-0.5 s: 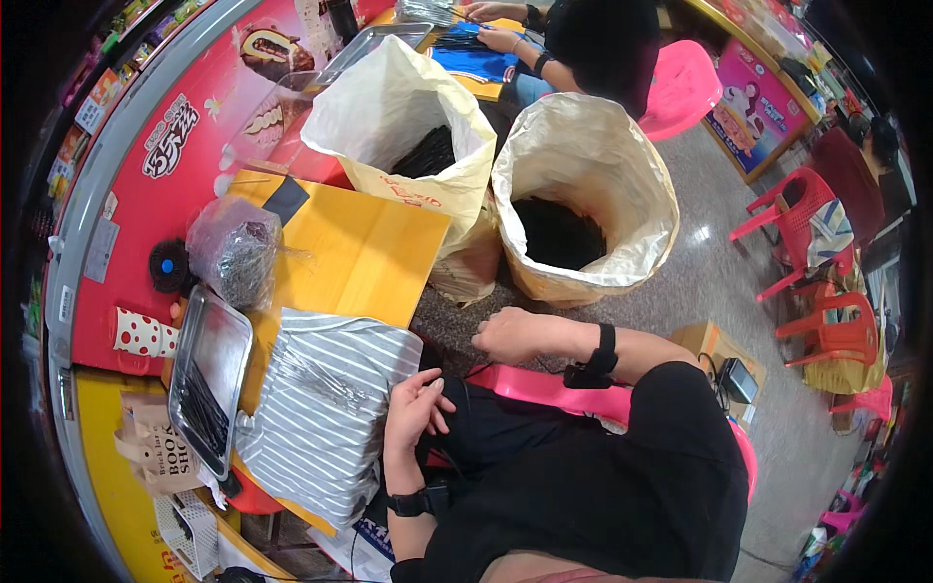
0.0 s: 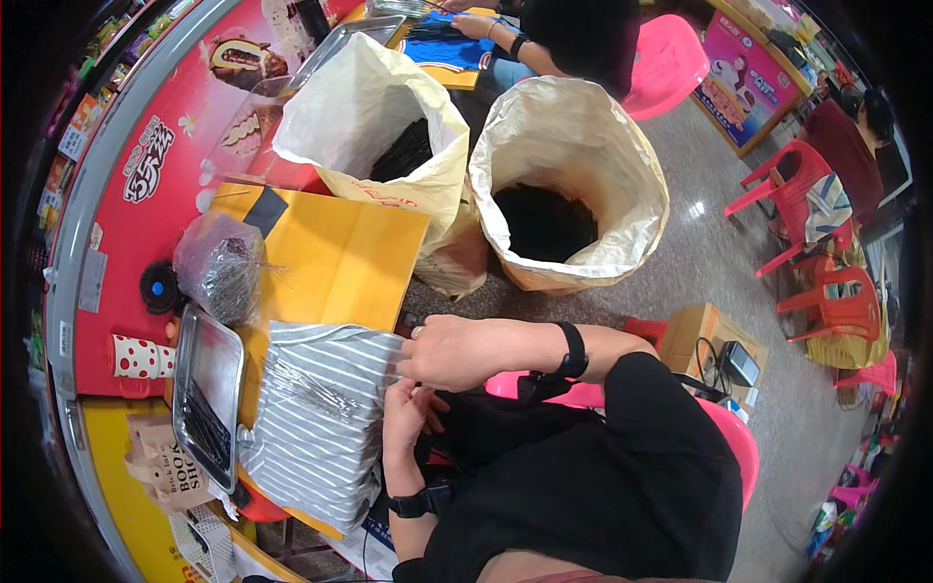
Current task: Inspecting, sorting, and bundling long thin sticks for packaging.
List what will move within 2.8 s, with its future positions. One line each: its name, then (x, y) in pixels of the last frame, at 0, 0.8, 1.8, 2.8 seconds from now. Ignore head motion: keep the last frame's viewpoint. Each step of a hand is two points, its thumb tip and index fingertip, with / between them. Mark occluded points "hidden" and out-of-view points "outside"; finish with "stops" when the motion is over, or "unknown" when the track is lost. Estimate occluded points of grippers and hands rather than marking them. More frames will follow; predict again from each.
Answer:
right hand: (431, 381)/(426, 370) (414, 393)/(410, 382) (415, 381)/(408, 370) (428, 372)/(420, 357)

